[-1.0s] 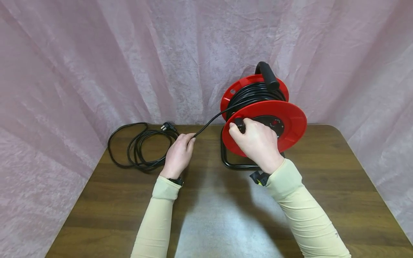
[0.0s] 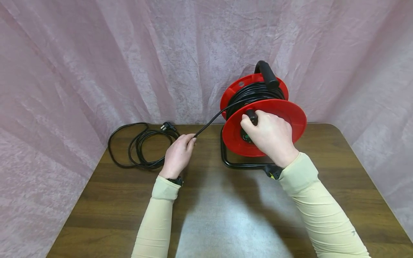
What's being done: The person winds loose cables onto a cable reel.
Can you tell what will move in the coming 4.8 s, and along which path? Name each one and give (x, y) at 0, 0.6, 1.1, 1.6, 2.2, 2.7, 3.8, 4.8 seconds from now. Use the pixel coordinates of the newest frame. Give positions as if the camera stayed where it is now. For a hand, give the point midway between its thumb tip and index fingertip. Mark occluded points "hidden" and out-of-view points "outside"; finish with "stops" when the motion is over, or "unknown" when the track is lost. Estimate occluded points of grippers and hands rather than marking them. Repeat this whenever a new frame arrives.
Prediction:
right hand: (249, 123) (260, 119) (264, 118) (272, 118) (276, 118) (276, 118) (291, 119) (297, 124)

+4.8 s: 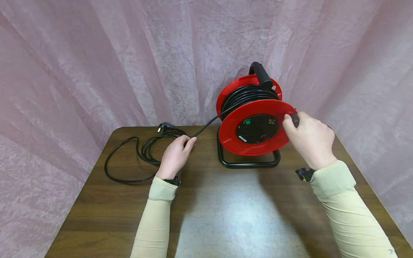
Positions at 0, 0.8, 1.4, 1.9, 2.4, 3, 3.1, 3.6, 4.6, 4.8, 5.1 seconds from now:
black power cable with plug: (154, 149) (156, 149) (157, 148) (158, 148) (159, 147) (159, 148) (159, 148) (160, 147) stops
left hand: (193, 142) (191, 139) (189, 144) (189, 148) (189, 149) (190, 147) (191, 146) (192, 143) (193, 150) stops
right hand: (291, 123) (294, 130) (294, 135) (294, 138) (291, 141) (289, 144) (288, 144) (284, 147) (278, 152) (276, 153) (274, 154)

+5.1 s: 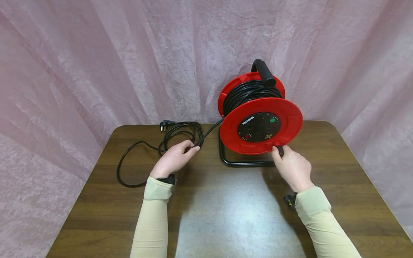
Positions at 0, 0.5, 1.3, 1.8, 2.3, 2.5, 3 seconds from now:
left hand: (194, 151) (196, 149) (194, 150) (190, 153) (187, 156) (183, 158) unknown
right hand: (276, 153) (271, 154) (264, 158) stops

